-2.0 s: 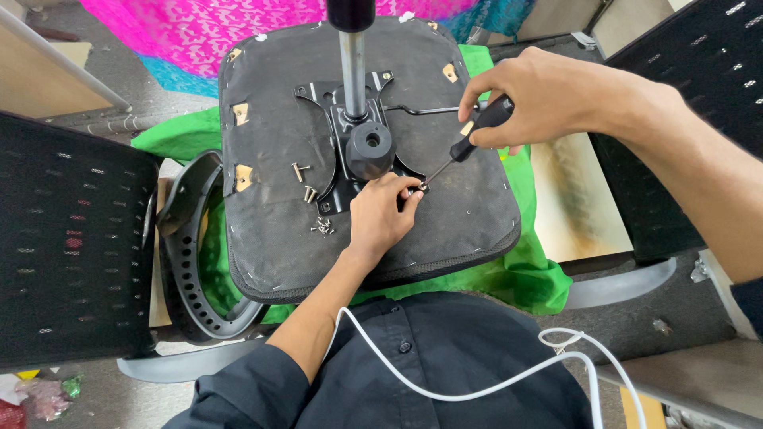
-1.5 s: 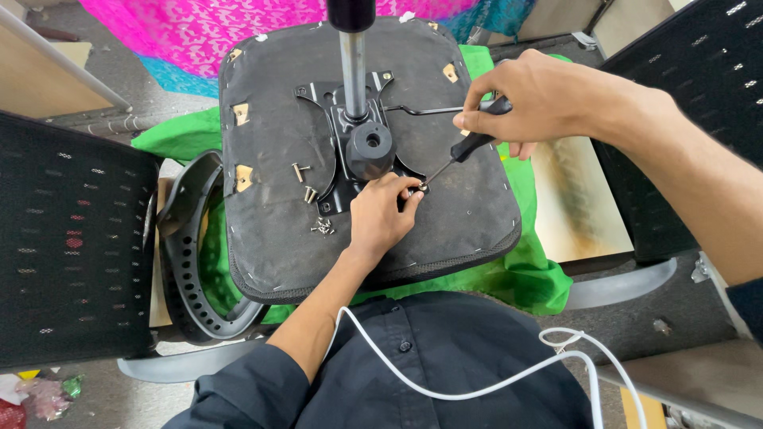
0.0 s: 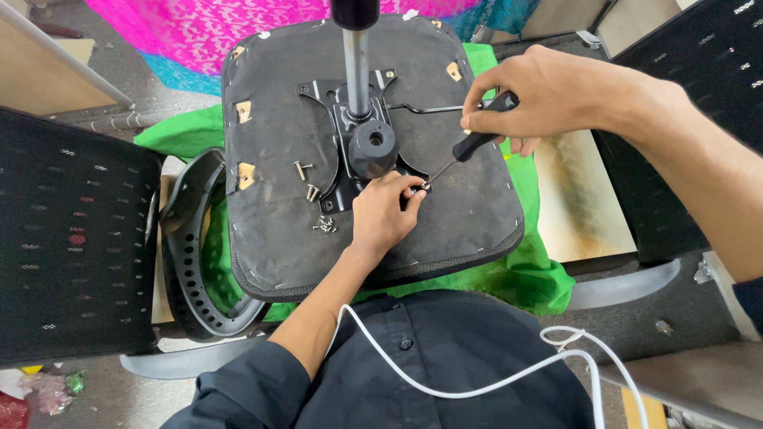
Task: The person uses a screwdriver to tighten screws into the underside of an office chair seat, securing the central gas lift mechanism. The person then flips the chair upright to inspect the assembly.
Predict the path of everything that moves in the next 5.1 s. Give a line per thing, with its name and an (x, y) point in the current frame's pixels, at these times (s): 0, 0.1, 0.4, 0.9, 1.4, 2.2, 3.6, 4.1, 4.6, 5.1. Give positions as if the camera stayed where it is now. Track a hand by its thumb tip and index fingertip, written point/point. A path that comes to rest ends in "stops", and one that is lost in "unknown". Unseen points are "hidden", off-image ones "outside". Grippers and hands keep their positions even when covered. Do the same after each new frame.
right hand: (461, 129)/(471, 120) (470, 136)/(470, 110) (479, 162)/(449, 114) (484, 146)/(466, 115) (468, 130)/(471, 116) (467, 140)/(460, 111) (473, 150)/(465, 116) (468, 133)/(474, 114) (462, 155)/(468, 119) (485, 152)/(468, 121)

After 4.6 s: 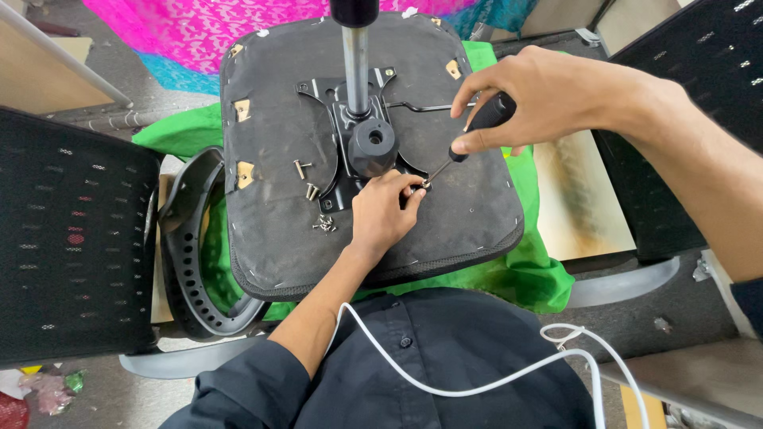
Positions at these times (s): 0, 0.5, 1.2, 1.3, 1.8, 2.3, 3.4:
right hand: (461, 153)/(468, 117) (485, 150)/(467, 119) (488, 151)/(466, 117) (492, 151)/(461, 118) (471, 137)/(461, 110) (458, 123)/(478, 118) (470, 142)/(469, 114)

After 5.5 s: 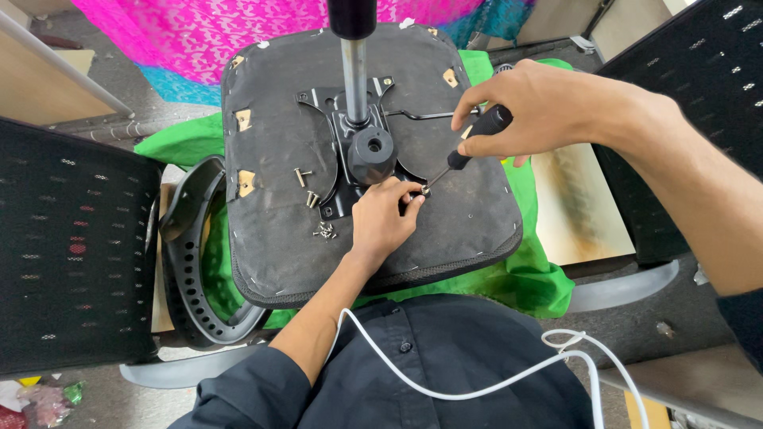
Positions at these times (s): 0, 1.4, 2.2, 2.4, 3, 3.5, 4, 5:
right hand: (460, 154)/(465, 133) (462, 146)/(464, 123) (479, 153)/(466, 117) (468, 161)/(458, 116) (482, 155)/(461, 113) (469, 139)/(470, 104) (465, 142)/(472, 115) (457, 133)/(468, 106)

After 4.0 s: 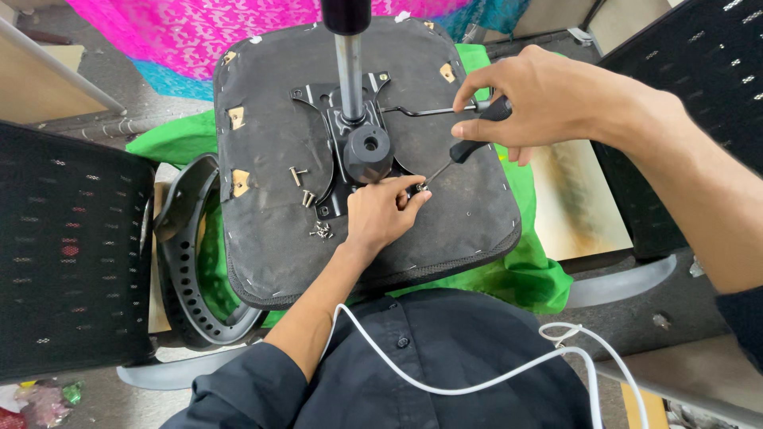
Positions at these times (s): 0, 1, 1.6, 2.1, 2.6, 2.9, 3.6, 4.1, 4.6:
right hand: (460, 138)/(468, 110) (452, 129)/(463, 102) (457, 143)/(460, 105) (463, 153)/(451, 109) (475, 142)/(455, 99) (464, 141)/(463, 96) (456, 141)/(457, 99) (479, 150)/(457, 103) (465, 137)/(457, 101)

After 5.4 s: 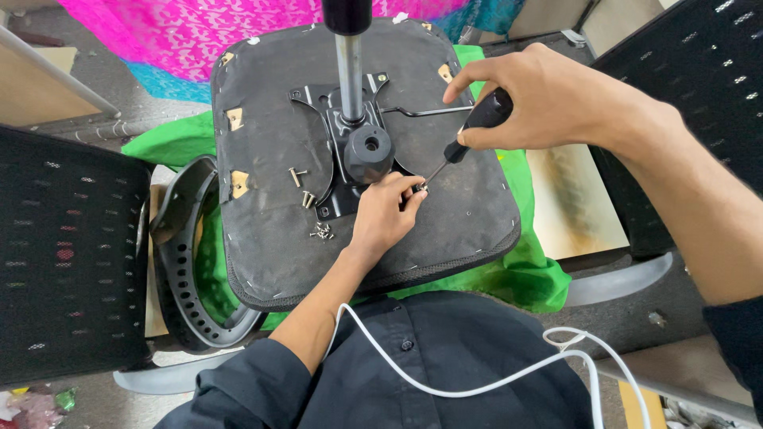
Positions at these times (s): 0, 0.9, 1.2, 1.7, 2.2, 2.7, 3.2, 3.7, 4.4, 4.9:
right hand: (470, 143)/(457, 102) (483, 156)/(444, 110) (448, 134)/(461, 98) (480, 154)/(453, 122) (458, 141)/(475, 118) (480, 159)/(454, 120) (468, 145)/(463, 112) (465, 139)/(476, 106) (468, 163)/(446, 117) (471, 150)/(453, 109)

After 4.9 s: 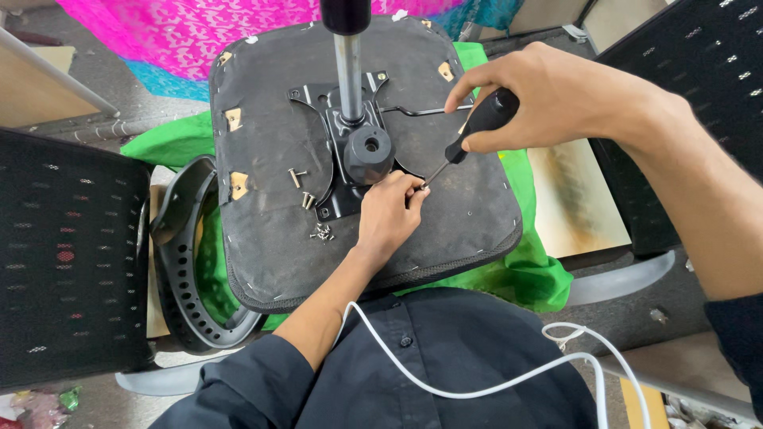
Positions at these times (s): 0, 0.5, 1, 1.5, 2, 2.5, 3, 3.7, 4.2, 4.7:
right hand: (473, 150)/(454, 108) (462, 136)/(469, 100) (489, 150)/(445, 104) (462, 133)/(461, 95) (468, 149)/(452, 101) (469, 135)/(461, 94) (457, 124)/(472, 90) (477, 157)/(449, 115) (465, 139)/(461, 106) (462, 142)/(467, 104)

